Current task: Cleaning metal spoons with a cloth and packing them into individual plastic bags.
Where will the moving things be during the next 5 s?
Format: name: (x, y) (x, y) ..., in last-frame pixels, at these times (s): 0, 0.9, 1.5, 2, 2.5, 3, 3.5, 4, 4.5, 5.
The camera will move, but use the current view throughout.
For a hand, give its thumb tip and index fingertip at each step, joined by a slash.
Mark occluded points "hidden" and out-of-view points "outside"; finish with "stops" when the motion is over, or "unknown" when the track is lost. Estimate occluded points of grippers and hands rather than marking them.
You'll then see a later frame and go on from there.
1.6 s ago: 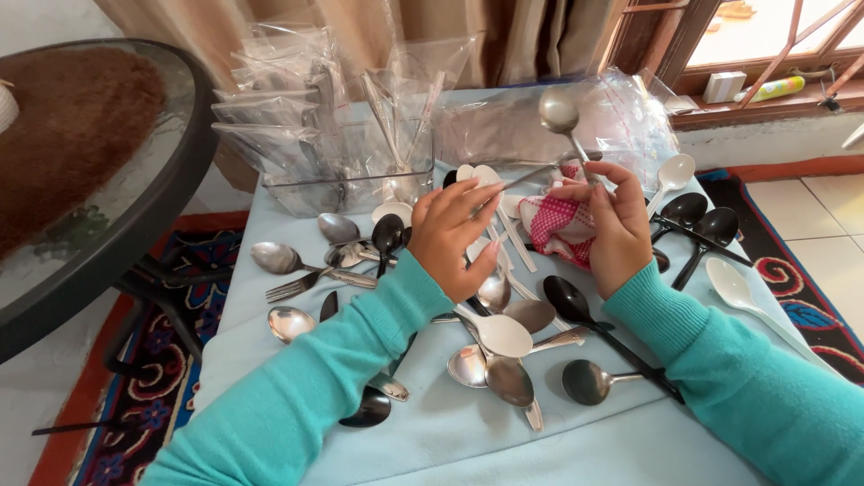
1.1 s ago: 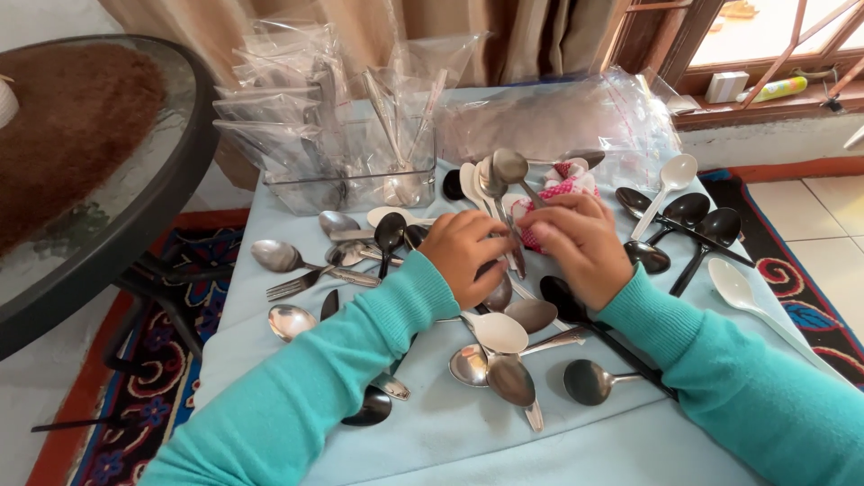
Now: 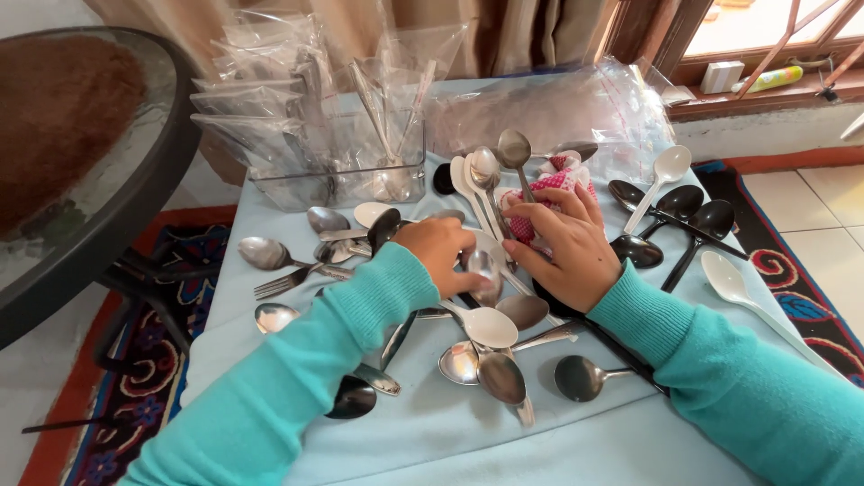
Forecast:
pink and white checked cloth: (553, 192) (553, 192) (553, 192) (553, 192) (553, 192) (553, 192) (543, 199) (552, 176) (566, 167) (501, 212)
metal spoon: (521, 175) (487, 181) (488, 199) (479, 178) (475, 188) (463, 184) (445, 179) (465, 150) (469, 166) (479, 212)
metal spoon: (483, 281) (448, 187) (452, 197) (449, 191) (442, 194) (443, 189) (425, 179) (453, 150) (490, 184) (485, 221)
left hand: (487, 288)/(458, 265) (411, 157)/(408, 163) (480, 186)/(486, 188) (472, 190)/(490, 176) (458, 184)/(475, 173) (464, 187)/(476, 168) (444, 181)/(463, 180) (459, 189)/(464, 156) (478, 199)/(481, 193) (489, 243)/(501, 231)
right hand: (505, 245)/(507, 213) (524, 232)/(509, 183) (504, 264)/(481, 249) (503, 262)/(503, 191) (525, 233)/(503, 192) (496, 251)/(475, 209) (530, 227)/(537, 178) (566, 203)/(573, 147) (567, 195)/(593, 143) (514, 242)/(541, 194)

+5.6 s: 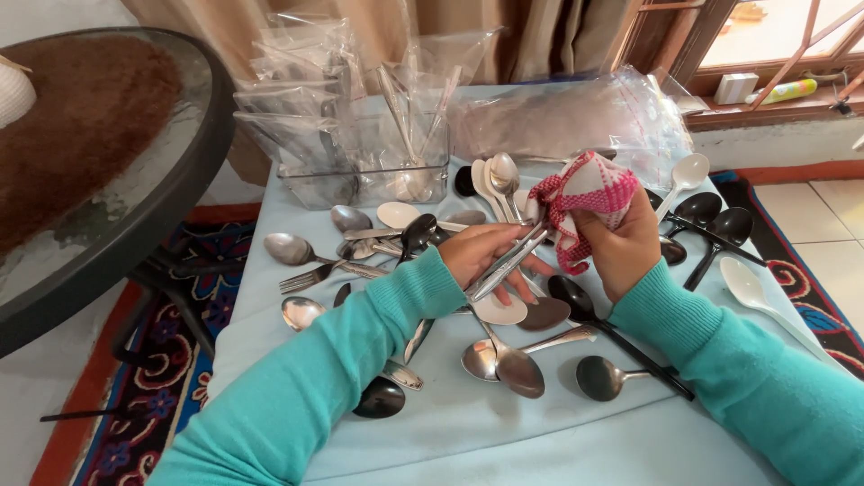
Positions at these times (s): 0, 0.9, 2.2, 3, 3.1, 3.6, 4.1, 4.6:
pink and white checked cloth: (585, 200) (586, 206) (621, 185) (595, 182) (589, 187) (569, 199) (574, 201) (541, 224)
metal spoon: (513, 261) (534, 239) (533, 210) (532, 220) (532, 222) (536, 238) (532, 237) hidden
metal spoon: (506, 258) (530, 238) (528, 207) (528, 218) (528, 220) (534, 237) (529, 236) hidden
left hand: (520, 226)/(547, 232) (521, 257)/(542, 233) (507, 235)/(527, 219) (514, 244)/(536, 224) (517, 246)/(538, 225) (518, 254)/(546, 234) (522, 249)/(543, 233) (522, 249)/(531, 268)
right hand: (570, 204)/(596, 178) (571, 222)/(583, 186) (590, 182)/(598, 160) (567, 246)/(588, 178) (596, 179)/(574, 158) (565, 212)/(581, 175) (565, 213)/(595, 171) (553, 254)/(538, 233)

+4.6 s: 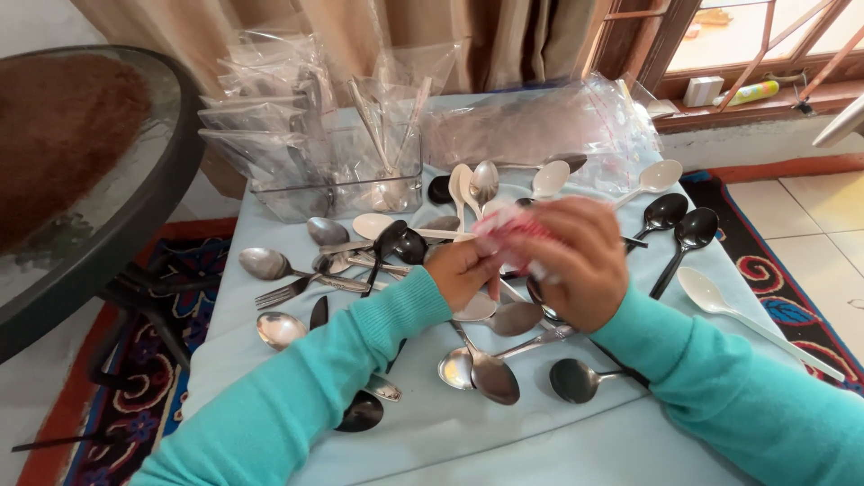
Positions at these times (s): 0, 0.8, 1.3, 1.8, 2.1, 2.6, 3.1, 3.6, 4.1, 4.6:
pink and white checked cloth: (510, 232) (509, 226) (593, 182) (588, 189) (580, 200) (551, 207) (549, 208) (547, 209) (546, 206) (575, 204)
metal spoon: hidden hidden (512, 218) (525, 231) (524, 236) (511, 240) (513, 241) (512, 240) (512, 238) (513, 228)
metal spoon: hidden hidden (502, 214) (517, 227) (517, 232) (508, 237) (511, 238) (509, 239) (509, 237) (510, 225)
left hand: (500, 256)/(509, 274) (493, 257)/(505, 260) (490, 248)/(506, 237) (496, 256)/(510, 246) (496, 261)/(514, 253) (491, 259)/(514, 254) (496, 251)/(511, 255) (497, 250)/(510, 259) (496, 252)/(513, 262) (491, 245)/(513, 253)
right hand: (524, 262)/(510, 240) (505, 250)/(513, 206) (646, 174)/(609, 164) (636, 175)/(597, 164) (611, 200)/(582, 185) (521, 231)/(538, 184) (522, 227)/(540, 180) (522, 226)/(542, 179) (534, 215)/(539, 191) (547, 224)/(569, 162)

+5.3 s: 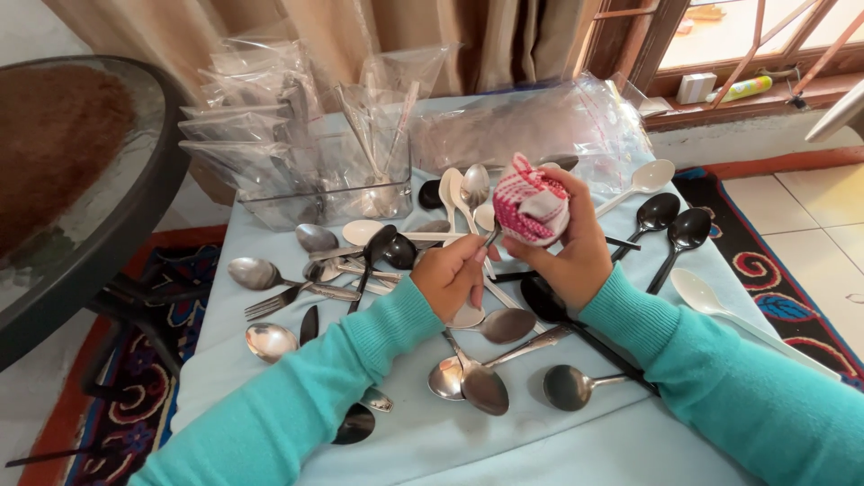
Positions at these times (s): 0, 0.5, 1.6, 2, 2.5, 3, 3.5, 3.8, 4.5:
pink and white checked cloth: (531, 205) (558, 198) (577, 199) (555, 201) (556, 201) (555, 199) (555, 196) (555, 196) (541, 196)
metal spoon: (489, 236) (499, 233) (505, 231) (504, 229) (506, 231) (505, 232) (504, 232) (504, 232) (500, 237)
right hand: (498, 244)/(540, 169) (525, 232)/(535, 196) (521, 240)/(525, 225) (510, 225)/(526, 203) (513, 222)/(530, 201) (518, 220)/(529, 206) (516, 222)/(528, 207) (515, 226)/(527, 209) (535, 233)/(548, 190)

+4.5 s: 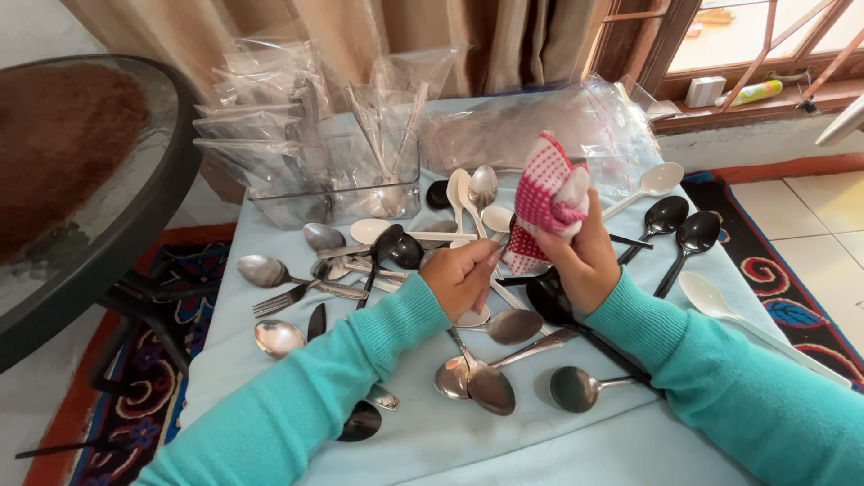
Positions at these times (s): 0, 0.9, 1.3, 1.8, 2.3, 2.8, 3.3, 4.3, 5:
pink and white checked cloth: (548, 197) (544, 195) (543, 195) (543, 194) (542, 197) (556, 193) (558, 206) (555, 207) (606, 180)
right hand: (542, 234)/(555, 191) (530, 233)/(554, 194) (522, 235)/(551, 193) (522, 235)/(550, 192) (520, 233)/(551, 194) (545, 206)/(544, 199) (500, 248)/(516, 217) (515, 233)/(526, 211) (613, 179)/(590, 181)

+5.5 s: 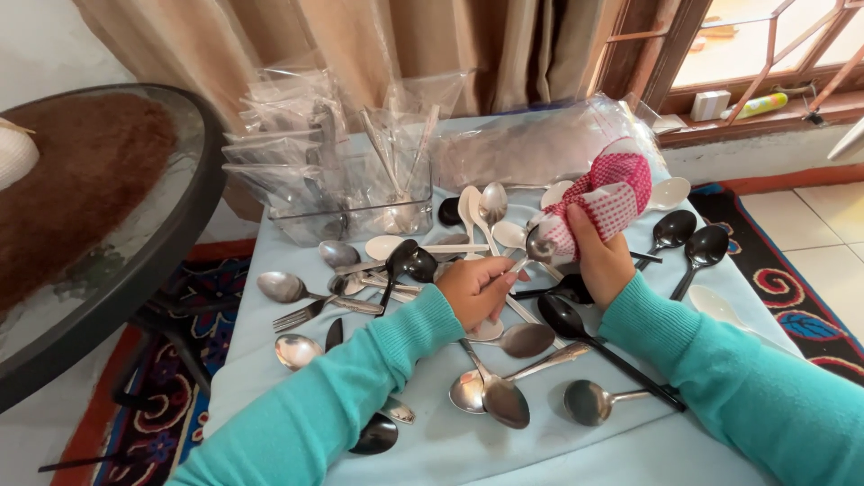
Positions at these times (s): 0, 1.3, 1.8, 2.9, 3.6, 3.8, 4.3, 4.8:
pink and white checked cloth: (601, 203) (569, 210) (556, 226) (536, 249) (558, 231) (564, 227) (584, 216) (600, 204)
metal spoon: (525, 258) (520, 267) (515, 264) (513, 278) (520, 268) stops
metal spoon: (522, 257) (517, 266) (513, 263) (512, 276) (519, 267) stops
right hand: (564, 212)/(565, 195) (556, 232)/(563, 211) (531, 250)/(558, 210) (529, 265)/(548, 211) (539, 247)/(555, 215) (540, 244)/(557, 213) (548, 238)/(554, 217) (556, 229)/(558, 209)

